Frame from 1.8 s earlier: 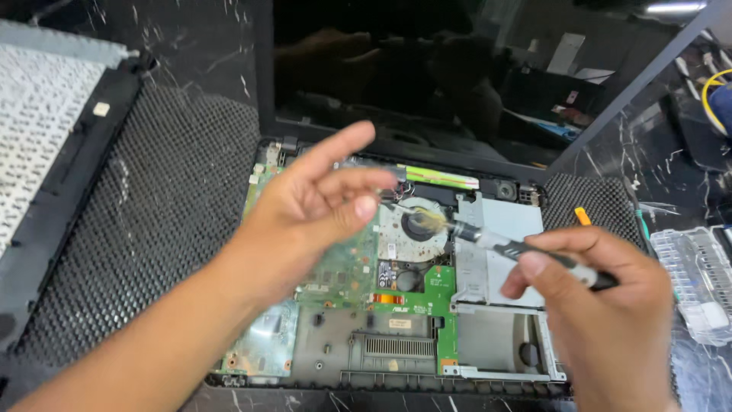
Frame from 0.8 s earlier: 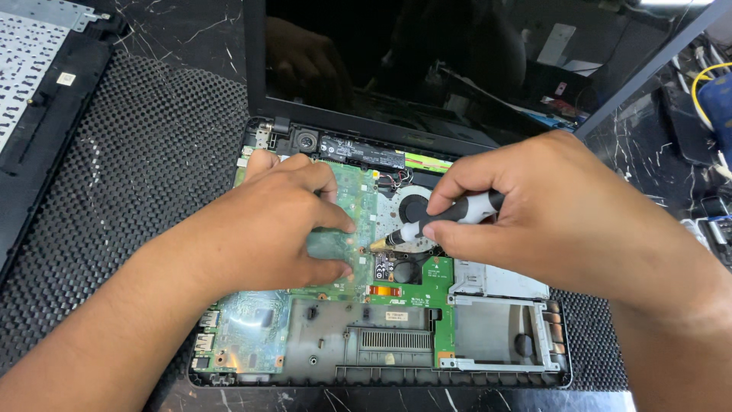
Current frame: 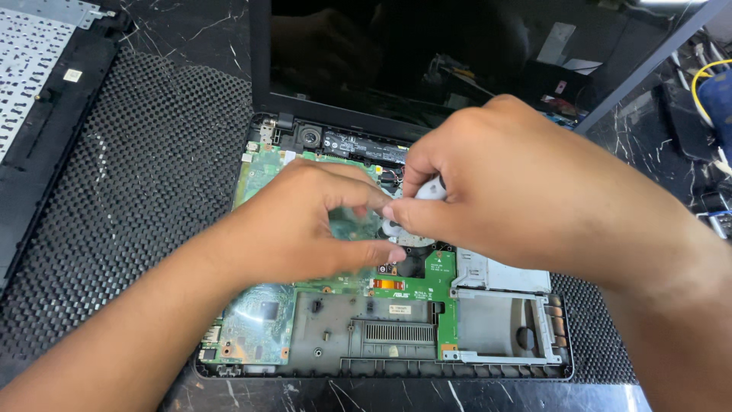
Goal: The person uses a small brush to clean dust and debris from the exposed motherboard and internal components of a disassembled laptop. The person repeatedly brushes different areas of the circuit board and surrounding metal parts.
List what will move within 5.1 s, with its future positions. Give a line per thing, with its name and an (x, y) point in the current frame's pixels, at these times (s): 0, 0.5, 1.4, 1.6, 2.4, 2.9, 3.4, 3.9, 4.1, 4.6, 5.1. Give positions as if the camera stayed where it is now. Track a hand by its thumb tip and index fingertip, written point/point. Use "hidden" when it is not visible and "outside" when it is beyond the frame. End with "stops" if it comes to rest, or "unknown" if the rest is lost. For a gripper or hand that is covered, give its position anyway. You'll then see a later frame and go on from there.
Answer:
black and gray precision screwdriver: (414, 198) (437, 204) (509, 205) (507, 215) (489, 216) (484, 222) (466, 211) (433, 212) (429, 210) (420, 207) (409, 194)
left hand: (398, 263)/(403, 223) (348, 260)/(378, 218) (372, 241)/(369, 240) (371, 245)/(365, 241) (366, 247)/(362, 253) (366, 248)/(360, 249) (366, 260)/(359, 243) (351, 276)/(356, 225) (351, 275)/(355, 225) (351, 276)/(356, 225) (384, 230)/(393, 201)
right hand: (398, 202)/(425, 228) (423, 199)/(454, 212) (518, 186)/(535, 200) (519, 195)/(530, 209) (498, 207)/(506, 216) (487, 232)/(494, 217) (475, 219)/(482, 210) (450, 218)/(442, 218) (448, 218)/(441, 218) (433, 212)/(434, 219) (378, 211)/(393, 199)

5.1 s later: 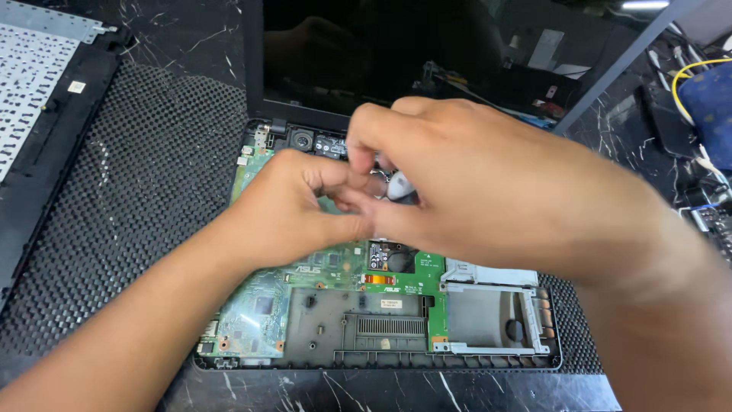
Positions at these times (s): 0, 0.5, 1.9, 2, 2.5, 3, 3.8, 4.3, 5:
black and gray precision screwdriver: (393, 191) (391, 209) (372, 215) (386, 211) (373, 220) (387, 213) (385, 213) (377, 217) (374, 210)
left hand: (372, 226)/(381, 199) (383, 236)/(387, 232) (390, 249)/(394, 221) (378, 231)/(385, 211) (391, 251)/(390, 224) (378, 237)/(395, 239) (381, 234)/(381, 214) (394, 241)/(396, 218) (374, 235)/(369, 230)
right hand: (363, 206)/(378, 195) (405, 224)/(382, 209) (372, 190)/(379, 167) (392, 229)/(362, 198) (357, 190)/(377, 169) (395, 227)/(380, 228) (387, 240)/(357, 204) (366, 183)/(397, 184) (380, 225)/(359, 211)

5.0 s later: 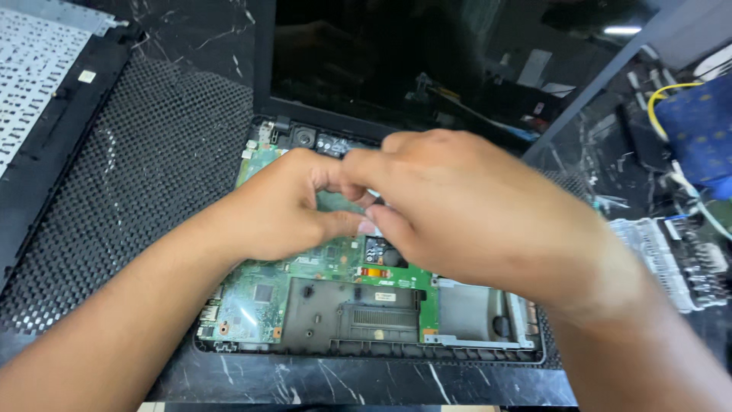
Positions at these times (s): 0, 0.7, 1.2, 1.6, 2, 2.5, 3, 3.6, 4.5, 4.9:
black and gray precision screwdriver: (375, 201) (460, 213) (440, 229) (439, 231) (459, 222) (476, 234) (465, 232) (464, 231) (475, 209) (415, 186)
left hand: (374, 226)/(370, 221) (376, 211)/(383, 195) (382, 202)/(387, 193) (363, 207)/(374, 212) (366, 183)/(365, 188) (362, 190)/(362, 185) (363, 195)/(368, 166) (366, 191)/(378, 157) (357, 207)/(369, 176) (317, 258)/(339, 223)
right hand: (381, 215)/(362, 201) (471, 226)/(482, 215) (452, 244)/(460, 231) (447, 248)/(454, 238) (467, 237)/(480, 226) (500, 248)/(517, 243) (485, 246)/(499, 238) (484, 246)/(500, 237) (494, 216)/(533, 189) (416, 185)/(463, 135)

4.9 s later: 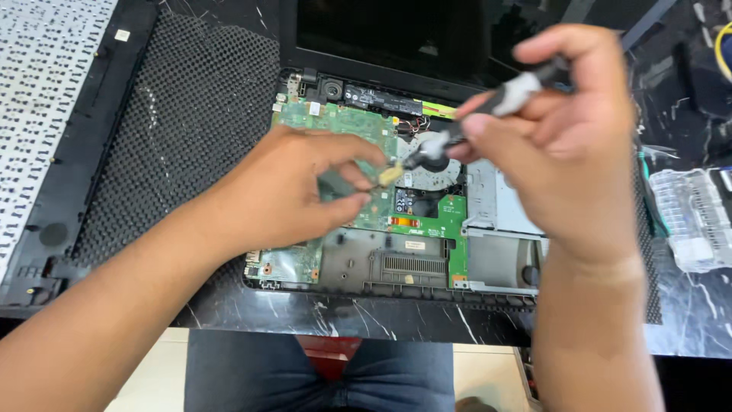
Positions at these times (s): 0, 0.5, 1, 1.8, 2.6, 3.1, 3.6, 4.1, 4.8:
black and gray precision screwdriver: (469, 122) (433, 134) (451, 143) (418, 172) (410, 175) (401, 176) (374, 200) stops
left hand: (362, 201)/(384, 167) (360, 212)/(382, 133) (362, 215)/(378, 126) (346, 184)/(365, 150) (394, 228)/(384, 204) (390, 223)/(388, 215) (384, 230)/(387, 210) (386, 229)/(394, 207) (363, 212)/(373, 206)
right hand: (470, 122)/(528, 62) (423, 137)/(477, 42) (447, 139)/(503, 58) (402, 184)/(430, 99) (392, 187)/(413, 108) (380, 184)/(395, 129) (381, 184)/(387, 177) (361, 164)/(382, 151) (361, 202)/(389, 183)

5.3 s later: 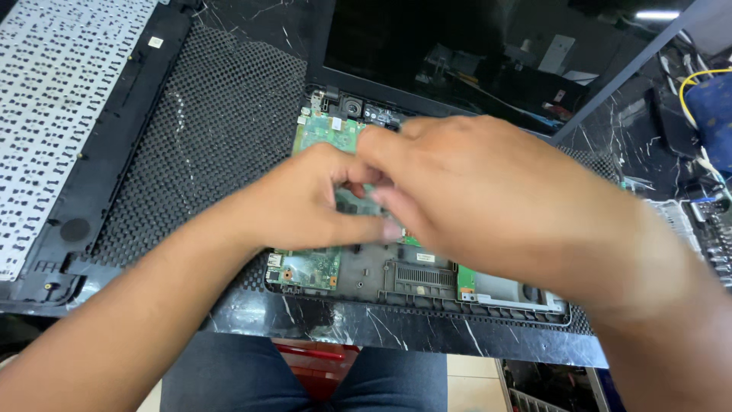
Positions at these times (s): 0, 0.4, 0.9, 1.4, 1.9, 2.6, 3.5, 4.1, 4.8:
black and gray precision screwdriver: hidden hidden hidden hidden (383, 214) hidden (452, 167) (446, 185) (448, 200)
left hand: (395, 234)/(399, 222) (402, 236)/(405, 202) (371, 218)/(376, 217) (392, 227)/(385, 219) (401, 247)/(406, 215) (387, 220)/(417, 170) (386, 213)/(399, 160) (385, 191)/(389, 159) (388, 187)/(391, 172)
right hand: (385, 200)/(395, 185) (384, 191)/(403, 177) (393, 206)/(370, 177) (380, 194)/(411, 190) (381, 176)/(411, 171) (373, 188)/(388, 157) (481, 165)/(477, 161) (474, 189)/(461, 198) (477, 188)/(453, 196)

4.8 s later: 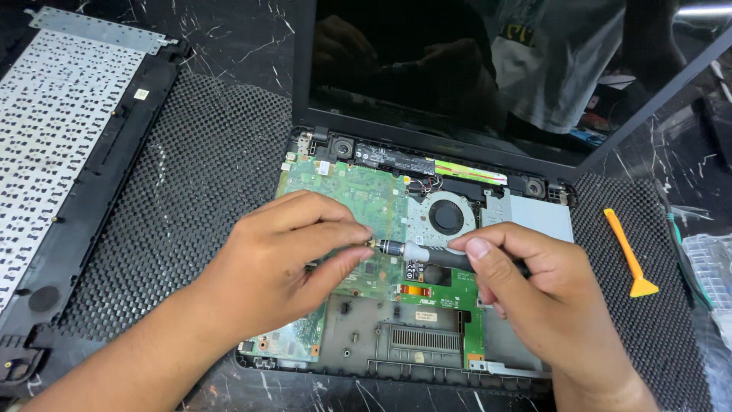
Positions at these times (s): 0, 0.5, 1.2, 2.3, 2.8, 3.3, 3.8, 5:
black and gray precision screwdriver: (444, 257) (435, 259) (457, 249) (458, 257) (431, 270) (443, 274) (478, 264) (449, 277)
left hand: (366, 253)/(369, 236) (362, 241)/(370, 232) (311, 187)/(324, 193) (333, 218)/(332, 225) (310, 215)/(330, 231) (339, 236)/(341, 232) (303, 181)/(305, 183) (327, 231)/(330, 206)
right hand: (476, 246)/(451, 251) (445, 274)/(445, 256) (479, 260)/(477, 243) (480, 265)/(486, 251) (440, 288)/(450, 268) (455, 293)/(468, 272) (499, 274)/(513, 259) (471, 287)/(485, 269)

